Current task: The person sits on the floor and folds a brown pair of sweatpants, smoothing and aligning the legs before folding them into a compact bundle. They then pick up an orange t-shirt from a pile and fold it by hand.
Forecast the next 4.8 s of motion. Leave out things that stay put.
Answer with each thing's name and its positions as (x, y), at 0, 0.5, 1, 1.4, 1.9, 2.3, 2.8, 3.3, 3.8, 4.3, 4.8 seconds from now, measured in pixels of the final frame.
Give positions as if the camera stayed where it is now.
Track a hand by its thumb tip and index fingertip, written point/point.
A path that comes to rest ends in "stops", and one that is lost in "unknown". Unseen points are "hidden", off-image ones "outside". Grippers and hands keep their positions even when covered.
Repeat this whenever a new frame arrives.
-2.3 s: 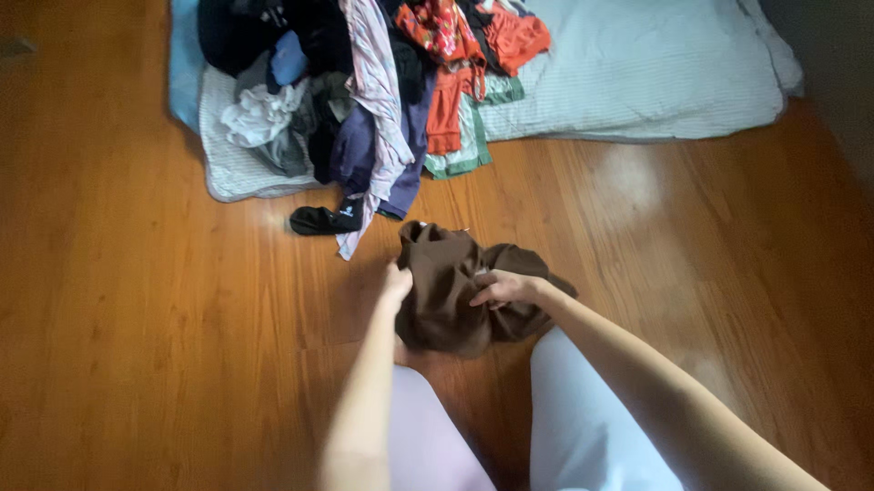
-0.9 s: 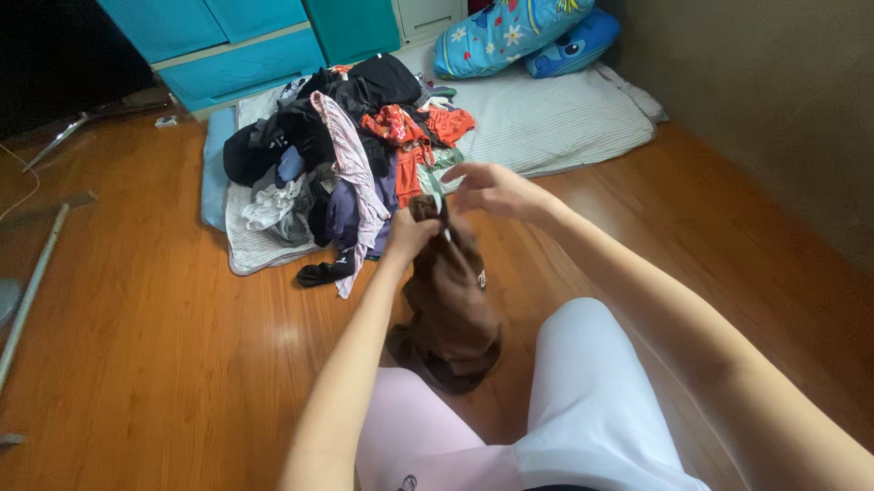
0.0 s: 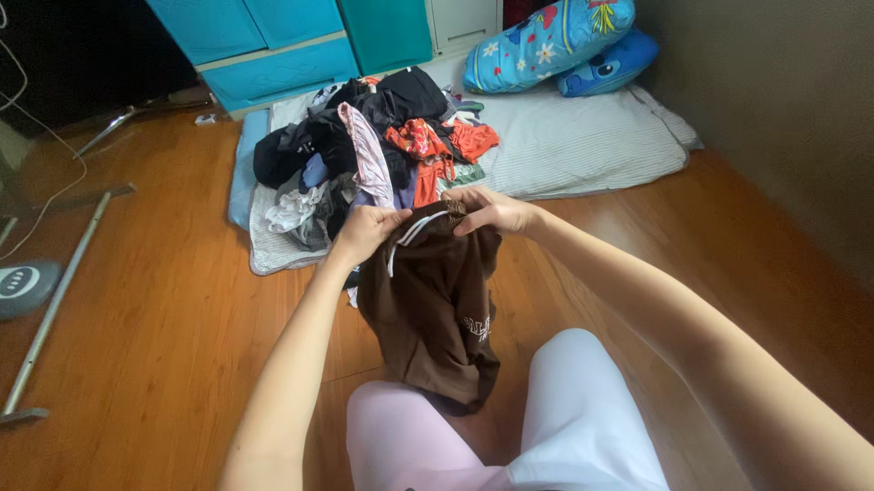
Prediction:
brown sweatpants: (434, 307) (451, 297) (447, 286) (439, 297) (444, 306) (423, 324) (447, 307) (500, 282) (546, 279) (535, 270) (542, 274)
left hand: (406, 215)/(403, 222) (404, 227)/(402, 228) (377, 237)/(374, 231) (358, 244)/(351, 232) (351, 265)/(348, 248) (352, 257)/(355, 242) (442, 254)/(442, 233) (439, 269)/(438, 267) (469, 260)/(472, 259) (491, 276)/(471, 275) (443, 327)/(446, 323)
right hand: (463, 232)/(449, 220) (527, 221)/(532, 206) (520, 210)/(518, 201) (509, 220)/(510, 211) (526, 240)/(521, 223) (482, 275)/(463, 249) (462, 258)/(450, 251) (584, 216)/(574, 214) (650, 220)/(650, 226) (574, 252)/(590, 229) (516, 310)/(513, 275)

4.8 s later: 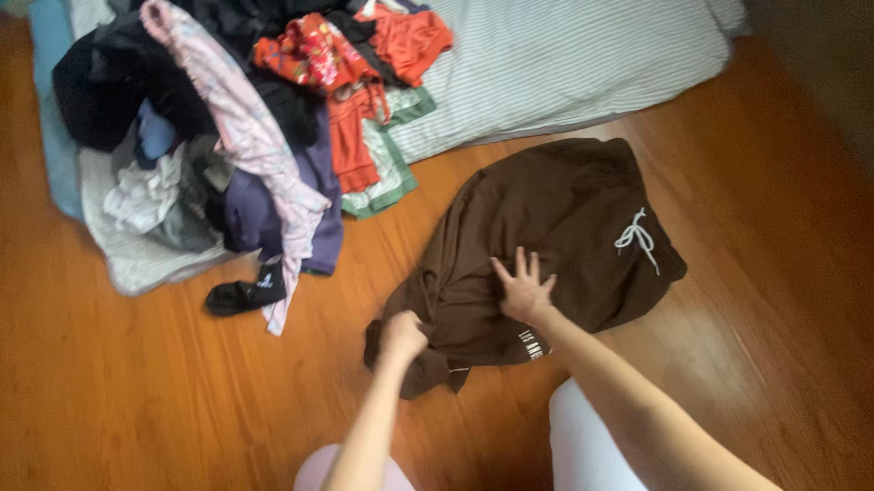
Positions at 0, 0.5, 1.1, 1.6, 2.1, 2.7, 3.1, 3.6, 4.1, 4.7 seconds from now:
brown sweatpants: (533, 252) (515, 260) (515, 262) (490, 263) (483, 261) (463, 262) (458, 261) (453, 266) (456, 272) (432, 287)
left hand: (416, 333)/(418, 323) (290, 325)/(279, 318) (364, 329)/(344, 335) (220, 319)/(225, 308) (230, 330)/(215, 333) (235, 349)/(213, 327) (222, 364)/(224, 368) (203, 372)/(200, 362) (192, 344)/(192, 322) (202, 363)/(181, 321)
right hand: (504, 306)/(495, 258) (531, 294)/(512, 265) (428, 307)/(412, 289) (432, 290)/(415, 262) (433, 277)/(421, 253) (393, 283)/(377, 261) (391, 284)/(386, 268) (381, 251)/(382, 246) (280, 350)/(267, 327) (252, 365)/(242, 342)

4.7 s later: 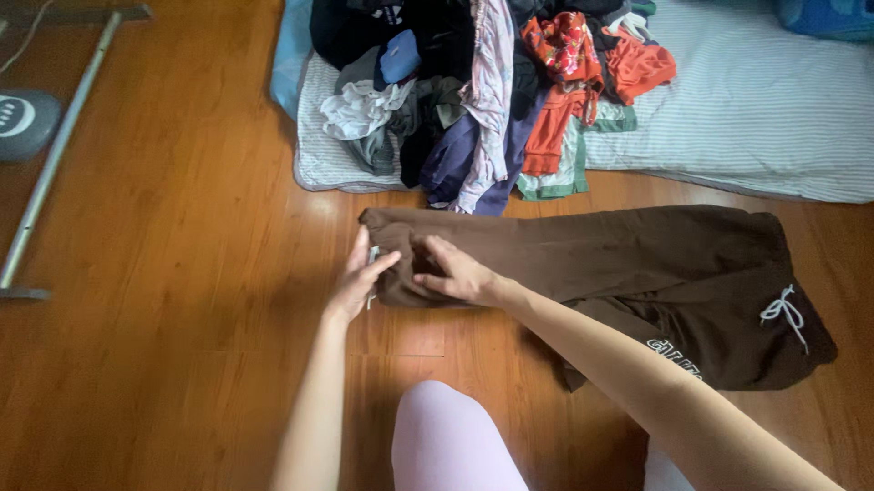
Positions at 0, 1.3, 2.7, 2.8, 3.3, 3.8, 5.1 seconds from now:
brown sweatpants: (615, 273) (621, 275) (606, 280) (607, 281) (601, 273) (600, 279) (624, 309)
left hand: (396, 254)/(380, 216) (410, 264)/(399, 224) (340, 238)/(356, 233) (337, 247)/(345, 251) (334, 246)/(326, 258) (358, 243)/(350, 236) (622, 253)/(622, 243)
right hand: (422, 275)/(420, 254) (423, 278)/(430, 244) (466, 262)/(476, 265) (477, 259)/(487, 258) (479, 266)/(482, 257) (501, 268)/(500, 251) (757, 341)/(772, 302)

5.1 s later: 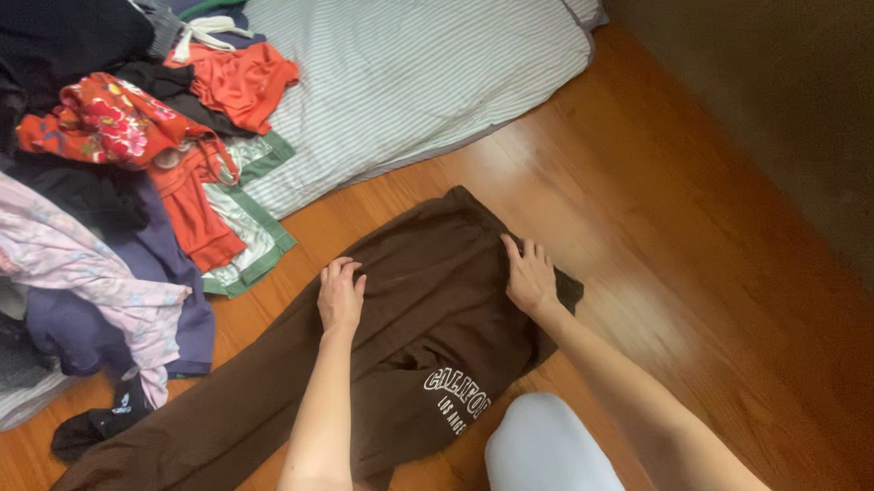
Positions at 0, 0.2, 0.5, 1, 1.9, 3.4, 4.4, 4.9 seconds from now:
brown sweatpants: (396, 334) (399, 340) (399, 339) (396, 343) (389, 348) (429, 298) stops
pink patterned garment: (89, 273) (89, 273) (89, 273) (89, 273) (89, 273) (89, 273) outside outside
purple garment: (116, 314) (116, 314) (116, 314) (116, 314) (116, 314) (116, 314) outside outside
black sock with white logo: (98, 424) (98, 424) (98, 424) (98, 424) (98, 424) (101, 448) (14, 242) (105, 264)
left hand: (365, 276)/(359, 266) (372, 276)/(368, 272) (373, 272)/(369, 270) (359, 251)/(352, 254) (370, 276)/(368, 263) (169, 436)/(102, 416) outside (59, 252)/(65, 244)
right hand: (517, 277)/(507, 235) (531, 284)/(522, 251) (505, 252)/(513, 222) (505, 211)/(500, 200) (416, 266)/(405, 233) (212, 381)/(180, 340) outside (67, 226)/(48, 179)

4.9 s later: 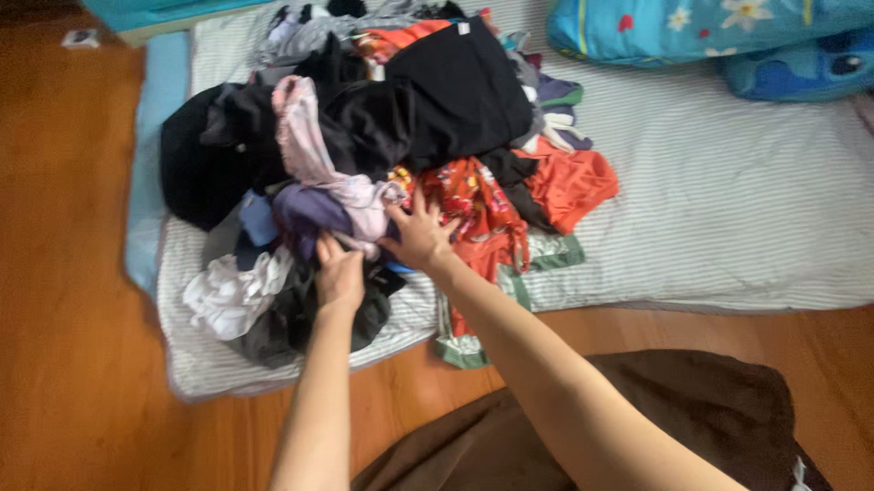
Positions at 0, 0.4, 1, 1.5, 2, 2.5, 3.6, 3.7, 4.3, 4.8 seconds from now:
brown sweatpants: (615, 430) (615, 430) (615, 430) (606, 448) (602, 444) (597, 433) outside (612, 490) (576, 441) outside
pink patterned garment: (328, 170) (336, 187) (360, 273) stops
purple garment: (317, 214) (306, 217) (316, 267) stops
black sock with white logo: (376, 280) (376, 282) (378, 356) stops
left hand: (353, 258)/(357, 251) (352, 289)/(348, 255) (376, 426)/(368, 392) outside (301, 452)/(302, 440) (396, 456)/(367, 428) outside outside outside outside
right hand: (379, 246)/(384, 202) (393, 254)/(387, 206) (461, 433)/(437, 402) (474, 489)/(447, 459) (463, 461)/(446, 423) (493, 448)/(487, 411) outside outside outside outside

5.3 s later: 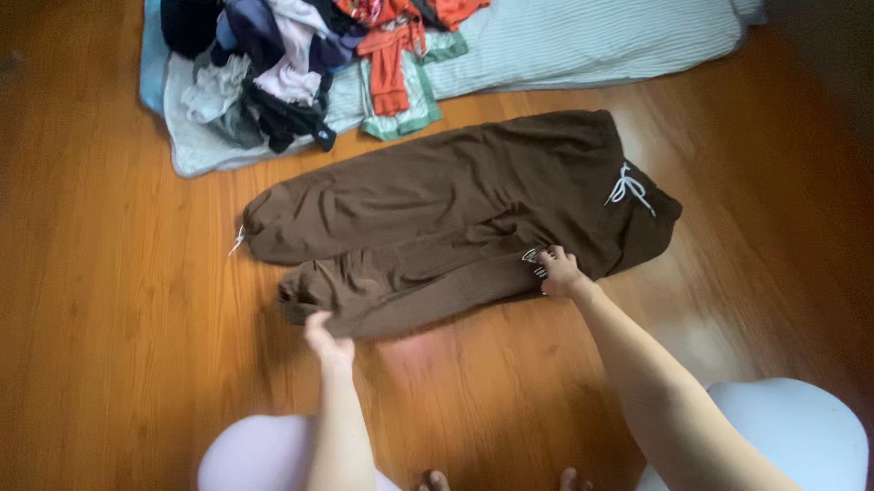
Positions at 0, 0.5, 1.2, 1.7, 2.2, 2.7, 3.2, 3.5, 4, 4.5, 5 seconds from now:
brown sweatpants: (478, 218) (489, 219) (485, 213) (482, 219) (483, 202) (476, 208) (472, 221) (461, 213) (461, 195) (451, 190) (455, 176)
left hand: (334, 310)/(334, 308) (344, 316)/(309, 308) (301, 291)/(317, 285) (341, 260)/(353, 262) (288, 252)/(308, 252) (355, 287)/(331, 272) (399, 284)/(399, 291) (362, 288)/(372, 290) (321, 257)/(318, 256) (297, 194)/(286, 192) (432, 149)/(432, 135)
right hand: (548, 286)/(540, 255) (522, 284)/(508, 252) (535, 263)/(532, 241) (504, 275)/(486, 244) (444, 263)/(443, 260) (537, 240)/(536, 226) (609, 256)/(605, 261) (635, 226)/(626, 227) (642, 170)/(639, 175) (583, 108)/(586, 111) (594, 128)/(607, 96)

